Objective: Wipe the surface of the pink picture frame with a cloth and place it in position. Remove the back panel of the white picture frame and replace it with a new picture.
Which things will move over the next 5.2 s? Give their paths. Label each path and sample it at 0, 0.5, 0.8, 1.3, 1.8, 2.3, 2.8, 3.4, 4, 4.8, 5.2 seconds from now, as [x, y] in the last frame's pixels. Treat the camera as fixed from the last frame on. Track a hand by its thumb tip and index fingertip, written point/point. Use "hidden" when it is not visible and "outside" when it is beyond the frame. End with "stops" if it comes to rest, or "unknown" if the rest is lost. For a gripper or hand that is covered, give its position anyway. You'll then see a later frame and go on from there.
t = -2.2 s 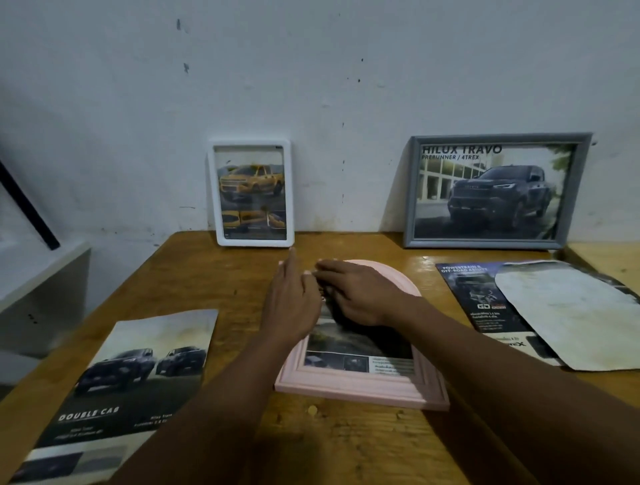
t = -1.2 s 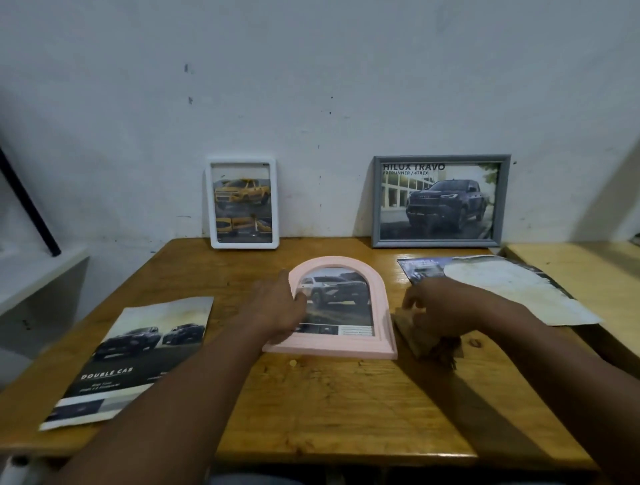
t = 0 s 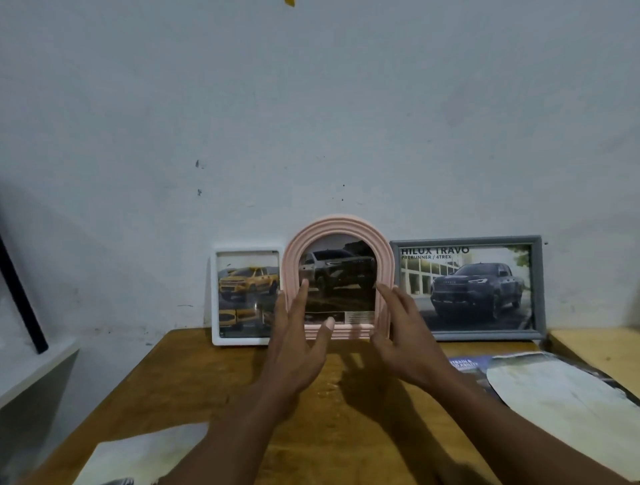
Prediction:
white picture frame: [248, 295] [248, 295] [248, 295] [248, 295] [242, 299] [326, 359] [389, 419] [364, 452] [366, 446] stops
brown back panel with stand: hidden hidden hidden hidden hidden hidden hidden [363, 460] [365, 446] [361, 428] [364, 409]
SAFETY brochure picture: [248, 295] [248, 295] [248, 295] [250, 295] [245, 300] [326, 352] hidden hidden hidden hidden [355, 432]
left hand: [332, 318]/[305, 278] [335, 317]/[313, 288] [312, 314]/[293, 285] [235, 316]/[208, 293] [232, 315]/[206, 292] [294, 365]/[287, 344] [347, 296]/[349, 293] [329, 393]/[316, 381] [335, 390]/[320, 362] [342, 387]/[300, 341] [338, 360]/[300, 318]
right hand: [368, 333]/[378, 279] [360, 330]/[370, 291] [347, 313]/[357, 282] [268, 317]/[274, 297] [269, 314]/[272, 290] [351, 325]/[355, 304] [369, 342]/[374, 331] [375, 420]/[385, 393] [354, 388]/[372, 368] [367, 327]/[382, 318] [391, 369]/[399, 335]

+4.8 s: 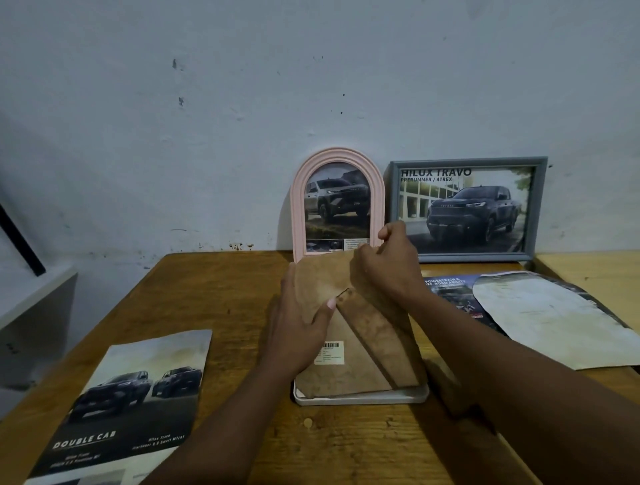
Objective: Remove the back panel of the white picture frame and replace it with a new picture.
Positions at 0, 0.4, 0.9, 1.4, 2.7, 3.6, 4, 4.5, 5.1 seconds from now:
brown back panel with stand: [356, 325] [352, 301] [457, 271] [447, 319] [454, 312] stops
SAFETY brochure picture: hidden [348, 335] [348, 335] [348, 335] [352, 340] [356, 338] [355, 329] [438, 293] [559, 302]
left hand: [338, 296]/[297, 256] [334, 272]/[297, 233] [449, 282]/[418, 228] [441, 329]/[426, 283] [332, 336]/[317, 292] [329, 334]/[312, 295] [330, 330]/[313, 290] [392, 297]/[394, 271] [539, 310]/[535, 288]
right hand: [364, 244]/[378, 236] [385, 281]/[395, 251] [495, 249]/[498, 223] [469, 304]/[475, 287] [355, 319]/[367, 284] [368, 286]/[361, 260] [376, 259]/[371, 242] [464, 205]/[472, 184] [590, 302]/[574, 280]

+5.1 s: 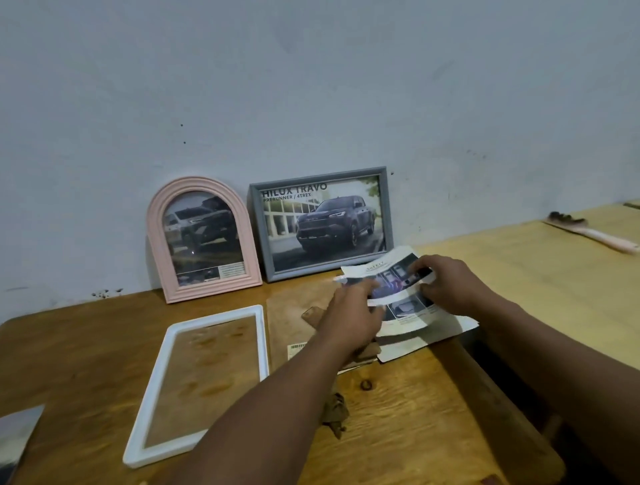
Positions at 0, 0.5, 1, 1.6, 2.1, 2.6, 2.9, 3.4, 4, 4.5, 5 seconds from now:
SAFETY brochure picture: [394, 294] [390, 308] [401, 303] stops
DOUBLE CAB brochure picture: [15, 440] [15, 440] [15, 440] [85, 442] [146, 353] [267, 345] [260, 350] [256, 351] [256, 349] [261, 347] [266, 346]
left hand: [383, 304]/[381, 284] [386, 321]/[380, 296] [154, 362]/[147, 324] outside outside [185, 377]/[183, 354] [178, 367]/[176, 346] [165, 372]/[166, 346] [167, 365]/[165, 343] [166, 362]/[167, 347] [181, 369]/[177, 347]
right hand: [422, 288]/[409, 271] [404, 298]/[399, 278] [160, 349]/[158, 325] outside [17, 381]/[9, 336] [225, 349]/[224, 323] [215, 361]/[225, 349] [214, 356]/[222, 332] [208, 347]/[232, 321] [228, 346]/[236, 318] [215, 333]/[235, 298]

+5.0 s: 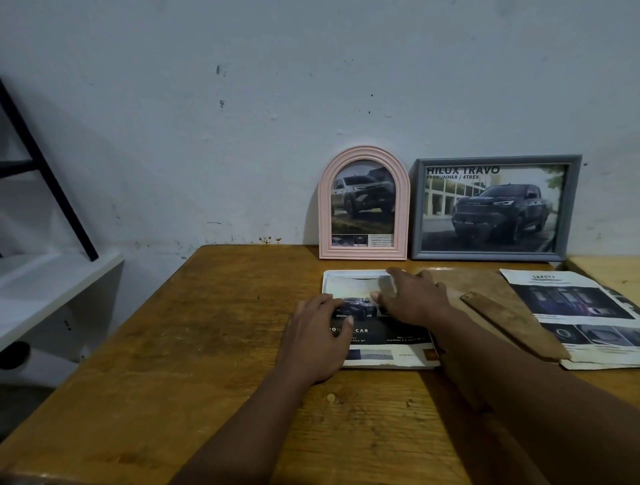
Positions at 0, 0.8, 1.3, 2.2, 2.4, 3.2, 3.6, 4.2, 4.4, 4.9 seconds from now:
brown back panel with stand: [488, 310] [488, 310] [488, 310] [488, 310] [488, 310] [488, 310] [488, 310] [488, 310] [468, 313] [467, 283]
left hand: [350, 315]/[341, 296] [347, 314]/[340, 296] [348, 315]/[340, 297] [348, 310]/[343, 298] [340, 299]/[342, 297] [332, 321]/[339, 300] [336, 317]/[340, 296] [356, 316]/[346, 293] [358, 309]/[349, 292] [362, 316]/[351, 294]
right hand: [373, 292]/[389, 266] [374, 286]/[387, 268] [369, 297]/[382, 272] [375, 277]/[384, 276] [378, 278]/[386, 278] [372, 283]/[385, 259] [372, 292]/[379, 280] [385, 286]/[388, 272] [442, 303]/[451, 285] [471, 275]/[470, 272]

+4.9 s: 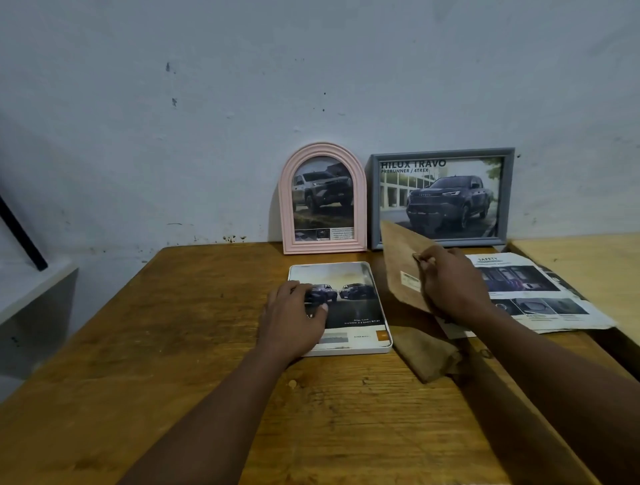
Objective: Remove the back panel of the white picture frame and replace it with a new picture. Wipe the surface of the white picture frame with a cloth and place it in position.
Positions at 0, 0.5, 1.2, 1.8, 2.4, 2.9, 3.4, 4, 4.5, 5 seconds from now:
brown cloth: [428, 355] [428, 355] [428, 355] [428, 355] [428, 355] [428, 355] [428, 355] [433, 358] [437, 361] [424, 330]
white picture frame: [337, 307] [337, 307] [337, 307] [337, 307] [337, 307] [332, 311] [335, 279] [328, 311] [333, 315] [333, 315]
brown back panel with stand: [418, 268] [327, 305] [329, 306] [330, 306] [333, 307] [332, 309] hidden hidden hidden hidden
left hand: [323, 306]/[313, 286] [287, 287]/[293, 276] [309, 290]/[303, 273] [313, 285]/[304, 273] [325, 284]/[313, 260] [327, 293]/[315, 271] [319, 188]/[323, 198] [304, 287]/[294, 272] [318, 303]/[310, 276] [315, 305]/[304, 279]
right hand: [421, 261]/[421, 258] [333, 299]/[332, 279] [339, 286]/[346, 281] [342, 278]/[349, 273] [340, 278]/[347, 267] [358, 270]/[364, 267] [361, 194]/[352, 193] [348, 286]/[357, 269] [385, 314]/[383, 290] [436, 323]/[414, 301]

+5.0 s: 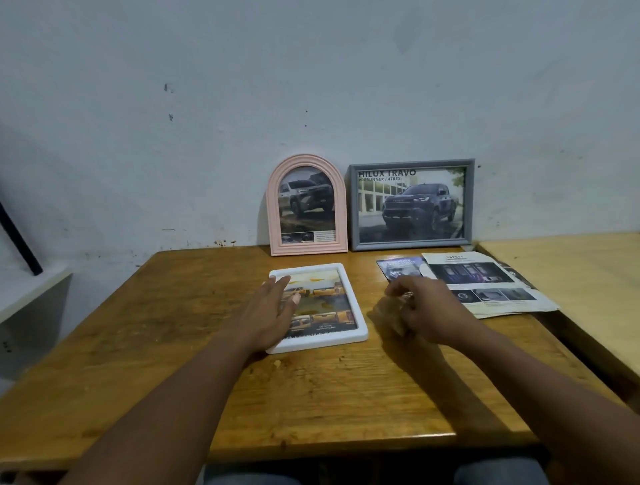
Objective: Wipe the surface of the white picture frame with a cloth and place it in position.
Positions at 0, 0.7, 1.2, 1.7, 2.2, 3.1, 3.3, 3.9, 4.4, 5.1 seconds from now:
brown cloth: [394, 315] [281, 281] [282, 278] [315, 274] hidden hidden hidden hidden [334, 326] [329, 279]
left hand: [298, 296]/[289, 274] [281, 284]/[268, 256] [281, 286]/[268, 262] [281, 286]/[270, 268] [282, 283]/[274, 270] [284, 284]/[276, 268] [282, 284]/[275, 270] [286, 284]/[278, 264] [283, 284]/[275, 264] [315, 291]/[304, 268]
right hand: [403, 307]/[385, 289] [287, 288]/[283, 289] [295, 284]/[283, 279] [318, 287]/[317, 275] [313, 294]/[317, 296] [325, 304]/[325, 305] [293, 322]/[286, 326] [308, 324]/[306, 321] [343, 327]/[330, 326] [330, 283]/[335, 286]

